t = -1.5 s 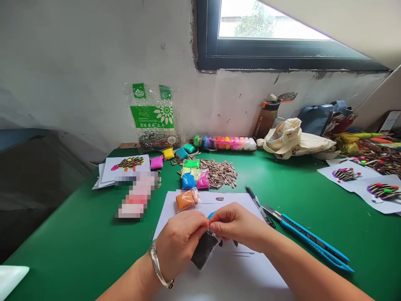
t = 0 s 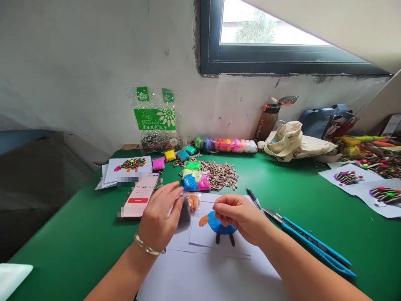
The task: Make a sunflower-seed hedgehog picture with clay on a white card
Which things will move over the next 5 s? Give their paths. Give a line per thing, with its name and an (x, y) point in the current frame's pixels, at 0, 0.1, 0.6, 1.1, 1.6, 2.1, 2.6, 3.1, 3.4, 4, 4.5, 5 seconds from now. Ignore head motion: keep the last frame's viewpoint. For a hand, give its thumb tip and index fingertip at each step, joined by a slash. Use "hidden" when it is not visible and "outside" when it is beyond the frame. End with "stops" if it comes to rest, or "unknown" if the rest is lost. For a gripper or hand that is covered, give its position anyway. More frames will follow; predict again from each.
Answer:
bag of black clay: (183, 213) (182, 212) (178, 204) stops
left hand: (181, 199)/(184, 190) (191, 209)/(198, 200) (199, 215)/(205, 210) (202, 217)/(209, 218) (200, 216)/(206, 217) (202, 220)/(203, 228) (201, 223)/(197, 230) (201, 228)/(202, 231) (204, 230)/(205, 236) (202, 226)/(200, 234) (201, 229)/(203, 235) (201, 231)/(202, 235)
right hand: (214, 207)/(216, 211) (215, 207)/(215, 210) (217, 207)/(211, 204) (217, 204)/(215, 203) (218, 199)/(222, 207) (220, 195)/(220, 210) (219, 198)/(224, 206) (216, 205)/(214, 201) (217, 203)/(219, 209) (213, 218)/(214, 224) (205, 222)/(206, 229) (207, 226)/(204, 229)

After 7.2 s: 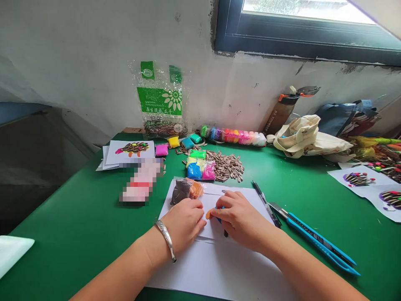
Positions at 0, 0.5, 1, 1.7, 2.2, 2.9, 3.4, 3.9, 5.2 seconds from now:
right hand: (223, 219)/(210, 220) (223, 217)/(208, 220) (224, 217)/(209, 219) (225, 218)/(212, 222) (225, 217)/(211, 219) (225, 213)/(211, 216) (224, 218)/(210, 218) (214, 216)/(211, 219) (211, 212)/(211, 217)

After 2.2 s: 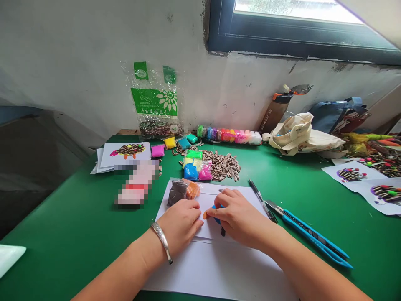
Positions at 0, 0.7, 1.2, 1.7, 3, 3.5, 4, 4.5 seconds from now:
right hand: (221, 217)/(208, 220) (221, 213)/(207, 216) (221, 218)/(207, 219) (211, 216)/(207, 220) (208, 213)/(208, 218) (209, 213)/(208, 219) (217, 212)/(214, 220) (217, 217)/(217, 223)

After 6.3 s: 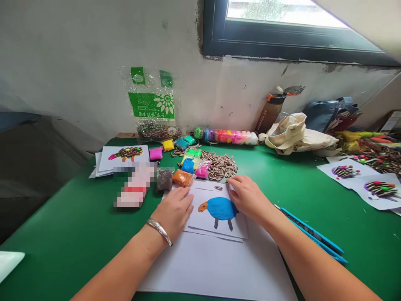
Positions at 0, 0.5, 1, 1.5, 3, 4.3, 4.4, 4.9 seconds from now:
striped sunflower seed: (219, 188) (219, 188) (219, 188) (219, 188) (242, 192) (239, 191) (237, 191) (240, 184)
left hand: (191, 204)/(195, 202) (190, 201)/(196, 199) (188, 199)/(192, 196) (184, 196)/(188, 195) (185, 203)/(186, 206) (196, 205)/(197, 202) stops
right hand: (232, 189)/(226, 186) (234, 185)/(227, 189) (229, 191)/(222, 188) (232, 194)/(227, 188) (249, 192)/(247, 198) (242, 191)/(241, 197) (238, 193)/(237, 198) (242, 184)/(241, 189)

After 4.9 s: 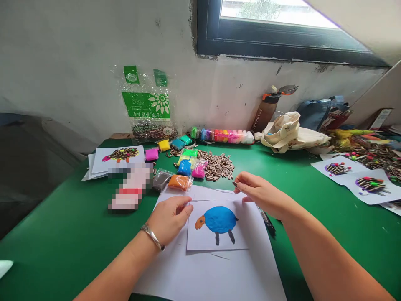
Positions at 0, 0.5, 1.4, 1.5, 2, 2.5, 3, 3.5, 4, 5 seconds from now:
large white paper sheets: (209, 260) (209, 260) (210, 262) (211, 262) (213, 262) (212, 265) (216, 268) stops
striped sunflower seed: (235, 184) (232, 175) (218, 175) (216, 175) (192, 182) (195, 185) (219, 185) (220, 185) (220, 185) (206, 208)
left hand: (192, 205)/(193, 200) (175, 196)/(176, 193) (178, 202)/(178, 199) (182, 206)/(181, 206) (173, 200)/(175, 204) (177, 198)/(179, 197) (179, 200)/(177, 206) (198, 274)/(210, 213) (195, 255)/(208, 212) (197, 251)/(204, 222)
right hand: (238, 183)/(238, 189) (231, 178)/(230, 181) (220, 176)/(217, 177) (218, 174)/(215, 176) (197, 184)/(193, 186) (201, 187)/(198, 190) (222, 180)/(220, 181) (223, 180)/(221, 181) (224, 179)/(221, 181) (214, 208)/(204, 211)

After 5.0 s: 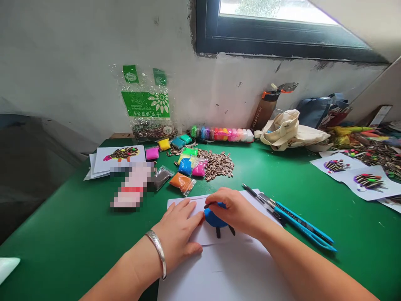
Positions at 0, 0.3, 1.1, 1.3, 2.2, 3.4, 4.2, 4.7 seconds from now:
right hand: (214, 206)/(205, 208) (212, 207)/(207, 213) (209, 207)/(209, 214) (208, 207)/(209, 214) (219, 179)/(213, 178) (210, 183)/(211, 186) (214, 183)/(212, 184) (219, 196)/(215, 202)

